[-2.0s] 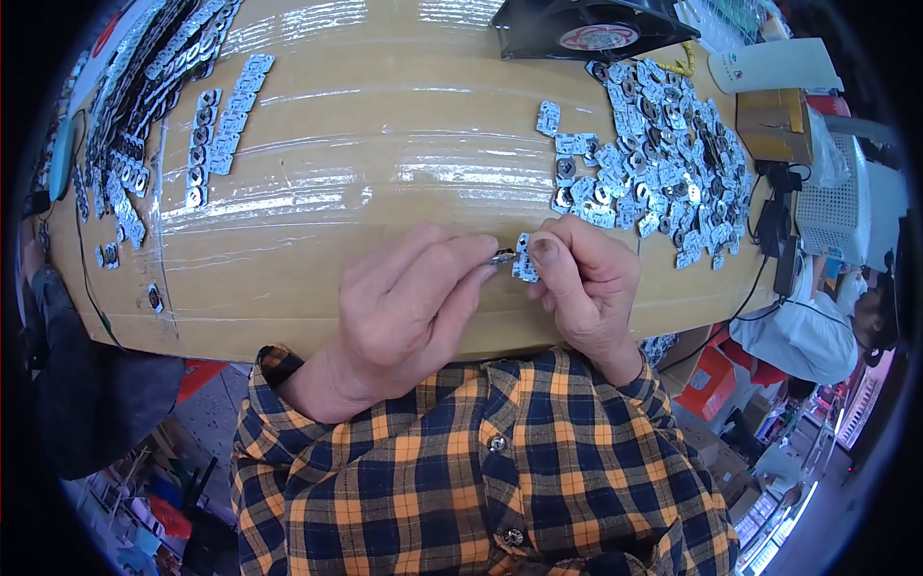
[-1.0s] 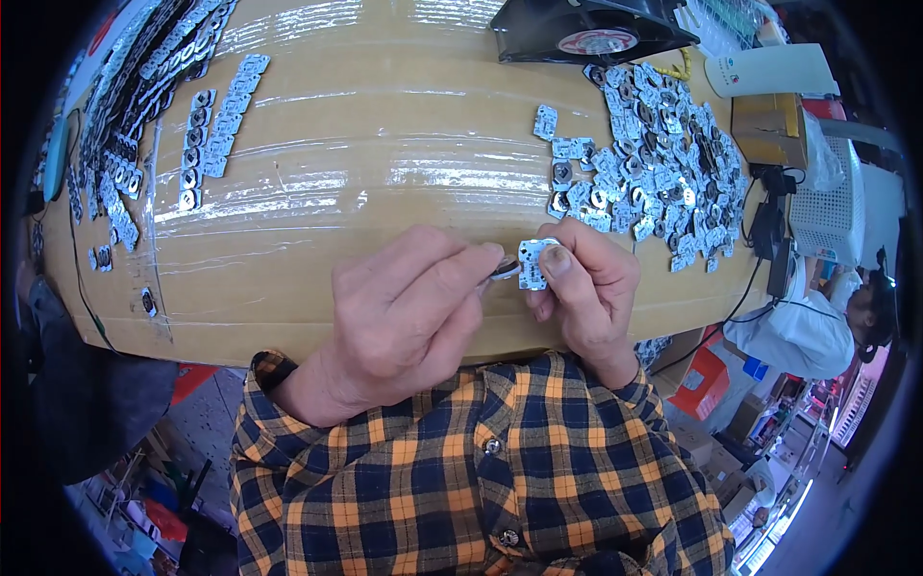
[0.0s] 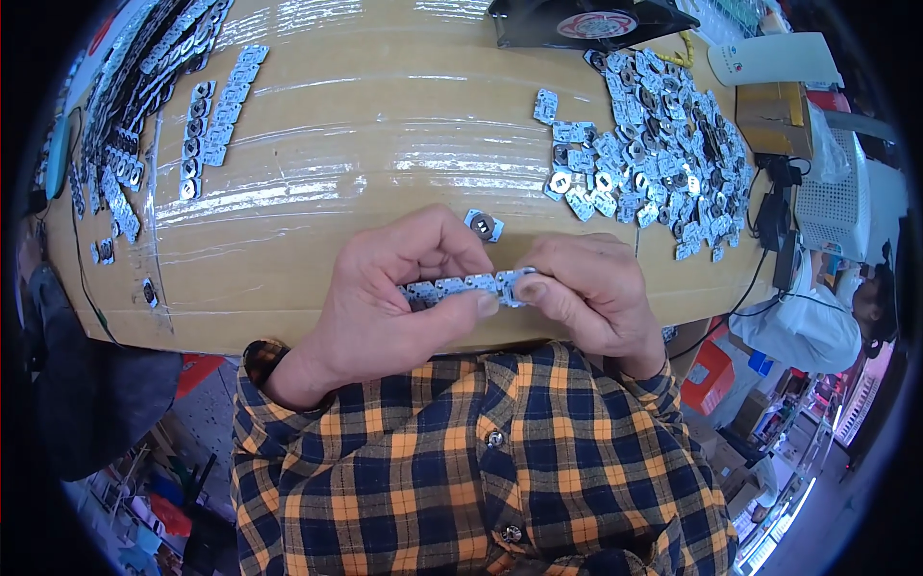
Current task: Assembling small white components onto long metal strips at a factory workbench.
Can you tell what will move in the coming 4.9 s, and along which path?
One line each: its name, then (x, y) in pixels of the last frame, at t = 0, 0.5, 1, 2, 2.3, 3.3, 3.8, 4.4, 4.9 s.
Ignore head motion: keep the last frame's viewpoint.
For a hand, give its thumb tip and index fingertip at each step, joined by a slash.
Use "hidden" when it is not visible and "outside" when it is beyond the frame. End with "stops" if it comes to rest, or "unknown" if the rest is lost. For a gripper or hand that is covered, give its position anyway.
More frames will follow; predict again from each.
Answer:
short strip of white circuit boards: (464, 288) (489, 268) (469, 260) (476, 169) (460, 249) (512, 103) (538, 137) (477, 118) (465, 128)
small white circuit board: hidden (527, 251) (523, 255) (555, 164) (557, 165) (594, 107) hidden hidden hidden
left hand: (485, 304)/(482, 277) (473, 271)/(488, 251) (469, 263)/(481, 240) (484, 183)/(498, 153) (470, 246)/(481, 233) (539, 106)/(548, 83) (553, 134)/(565, 122) (497, 122)/(505, 96) (485, 126)/(490, 110)
right hand: (523, 298)/(526, 300) (548, 233)/(535, 273) (537, 238)/(527, 274) (572, 151)/(561, 194) (579, 145)/(550, 173) (615, 94)/(592, 134) (599, 77)/(596, 116) (589, 108)/(595, 119) (566, 129)/(569, 114)

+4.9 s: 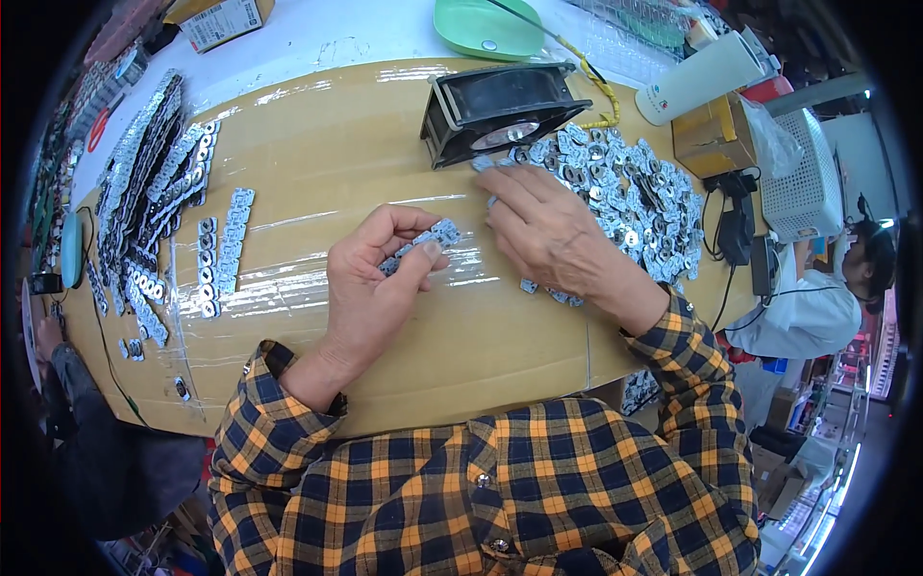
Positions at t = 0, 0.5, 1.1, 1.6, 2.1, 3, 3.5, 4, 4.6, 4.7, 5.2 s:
short strip of white circuit boards: (420, 246) (435, 245) (448, 280) (449, 268) (443, 260) (463, 269) (462, 285) (460, 270) (462, 270) (460, 275) (464, 251)
small white circuit board: hidden hidden hidden (495, 251) (494, 251) (486, 230) stops
small white circuit board: hidden hidden hidden hidden hidden hidden (507, 284) (499, 265) (499, 266) (501, 267) (509, 237)
left hand: (434, 243)/(438, 226) (447, 249)/(453, 229) (463, 290)/(466, 278) (467, 273)/(472, 249) (450, 272)/(452, 244) (467, 276)/(478, 252) (469, 285)/(481, 266) (462, 279)/(471, 248) (461, 277)/(462, 252) (464, 281)/(467, 257) (458, 261)/(463, 238)
right hand: (506, 224)/(506, 212) (531, 242)/(535, 232) (492, 288)/(506, 295) (507, 235)/(501, 274) (501, 242)/(503, 279) (509, 261)/(512, 277) (512, 259)/(513, 296) (505, 246)/(509, 287) (504, 242)/(508, 284) (503, 243)/(507, 284) (520, 227)/(541, 251)

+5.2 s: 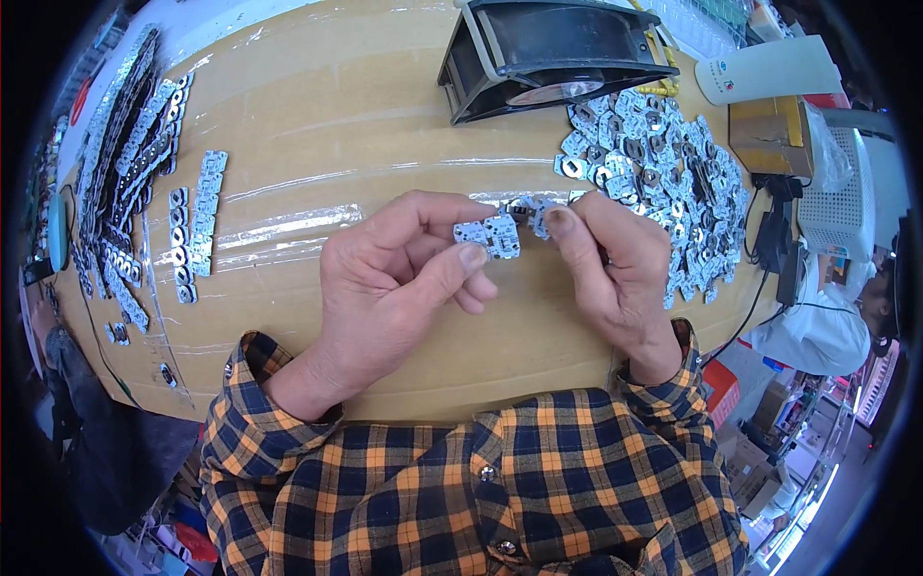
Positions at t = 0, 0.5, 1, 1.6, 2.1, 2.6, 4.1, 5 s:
short strip of white circuit boards: (486, 236) (486, 243) (516, 246) (513, 275) (495, 258) (505, 266) (533, 283) hidden
small white circuit board: (544, 219) (565, 209) hidden hidden hidden hidden hidden hidden
left hand: (477, 249)/(486, 218) (476, 252)/(482, 228) (516, 255)/(520, 236) (506, 286)/(511, 261) (497, 273)/(505, 251) (492, 275)/(503, 250) (504, 297)/(522, 263) (499, 282)/(478, 261)
right hand: (559, 209)/(579, 241) (576, 204)/(595, 233) (595, 209)/(604, 245) (547, 269)/(557, 280) (556, 232)/(553, 280) (543, 241)/(543, 281) (551, 249)/(536, 296) (604, 212)/(596, 239)

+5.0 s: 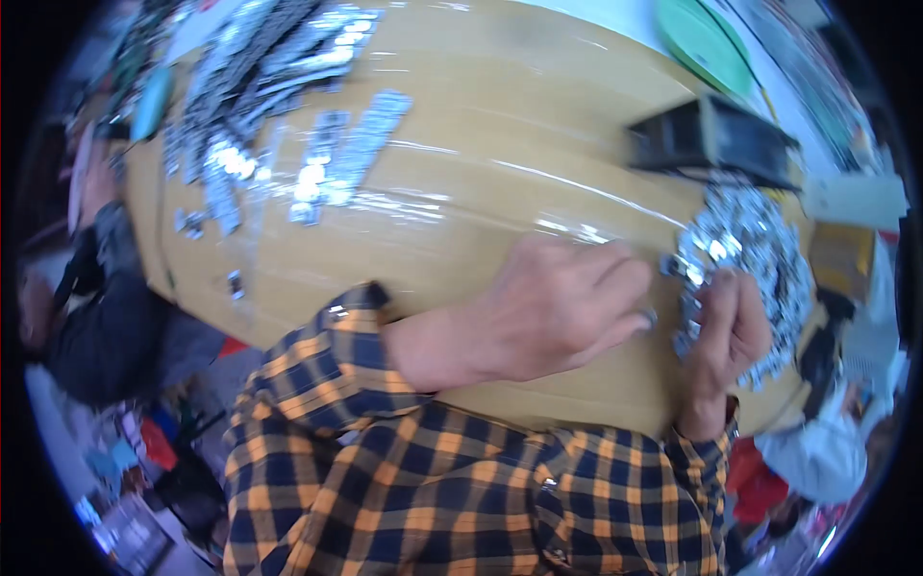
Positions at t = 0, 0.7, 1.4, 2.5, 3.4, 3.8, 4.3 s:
long strip of white circuit boards: (365, 147) (420, 169) (592, 265) (575, 309) (617, 280) (609, 269) (584, 295)
small white circuit board: hidden hidden hidden hidden (637, 299) (647, 273) (645, 275)
small round metal disc: hidden hidden (675, 290) hidden hidden hidden (647, 301)
left hand: (623, 308)/(618, 285) (423, 165)/(407, 145) (567, 265)/(549, 243) (588, 327)/(589, 314) (594, 284)/(615, 269) (594, 281)/(615, 261) (601, 305)/(602, 297)
right hand: (712, 279)/(696, 300) (615, 372)/(605, 394) (683, 295)/(652, 312) (624, 322)/(624, 327) (652, 284)/(630, 310) (650, 274)/(649, 291) (645, 305)/(639, 320)

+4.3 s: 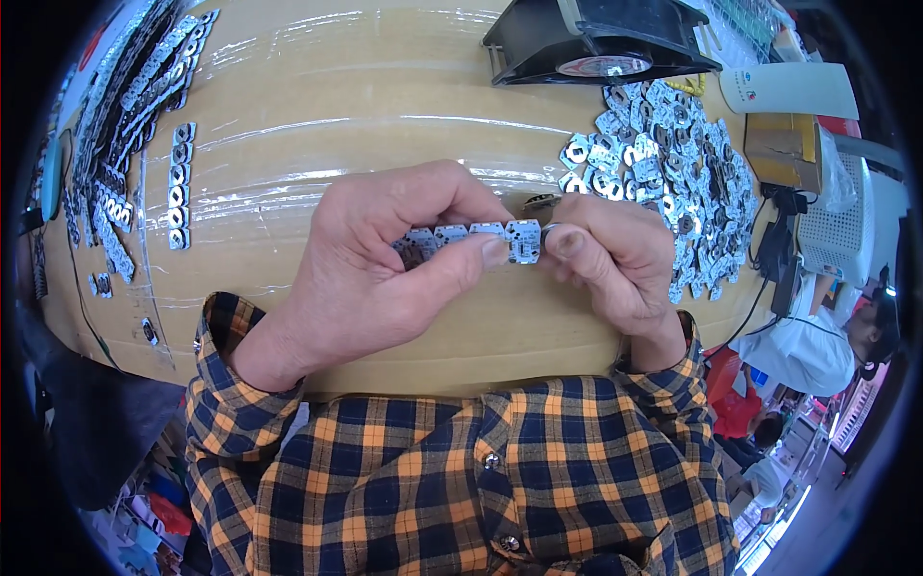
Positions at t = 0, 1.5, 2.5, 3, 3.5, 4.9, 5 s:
long strip of white circuit boards: (469, 240) (527, 229) (482, 226) (474, 212) (487, 235) (525, 224) (524, 218)
small white circuit board: hidden (554, 229) (569, 201) (561, 193) hidden hidden hidden
left hand: (491, 247)/(493, 238) (488, 237)/(520, 213) (505, 230)/(524, 200) (501, 215)/(509, 187) (512, 236)/(522, 211) (492, 231)/(517, 209) (490, 227)/(510, 204)
right hand: (548, 236)/(551, 255) (566, 205)/(546, 253) (581, 188)/(589, 210) (578, 188)/(575, 183) (557, 221)/(547, 226) (568, 209)/(560, 254) (570, 204)/(561, 252)

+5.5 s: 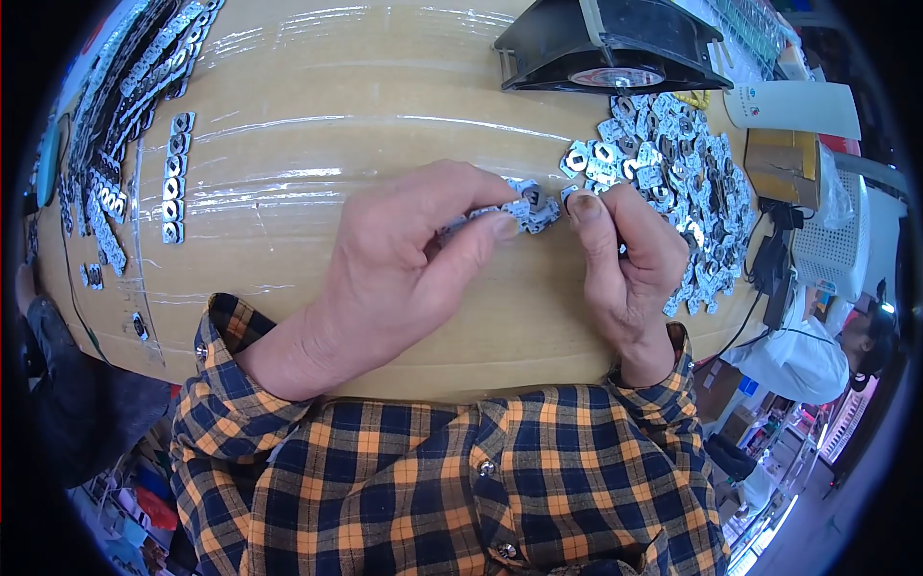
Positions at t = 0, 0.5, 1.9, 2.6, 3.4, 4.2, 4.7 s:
long strip of white circuit boards: (498, 217) (500, 240) (505, 221) (518, 211) (534, 254) (531, 242) (563, 254)
small white circuit board: hidden hidden (552, 231) (568, 204) (574, 204) hidden hidden
left hand: (494, 231)/(511, 203) (512, 250)/(522, 232) (493, 234)/(518, 198) (502, 227)/(515, 193) (508, 254)/(541, 220) (524, 244)/(510, 248) (544, 245)/(536, 244)
right hand: (580, 198)/(590, 232) (550, 237)/(544, 260) (570, 203)/(562, 256) (584, 193)/(585, 225) (596, 199)/(589, 225) (571, 239)/(564, 264) (588, 231)/(576, 266)

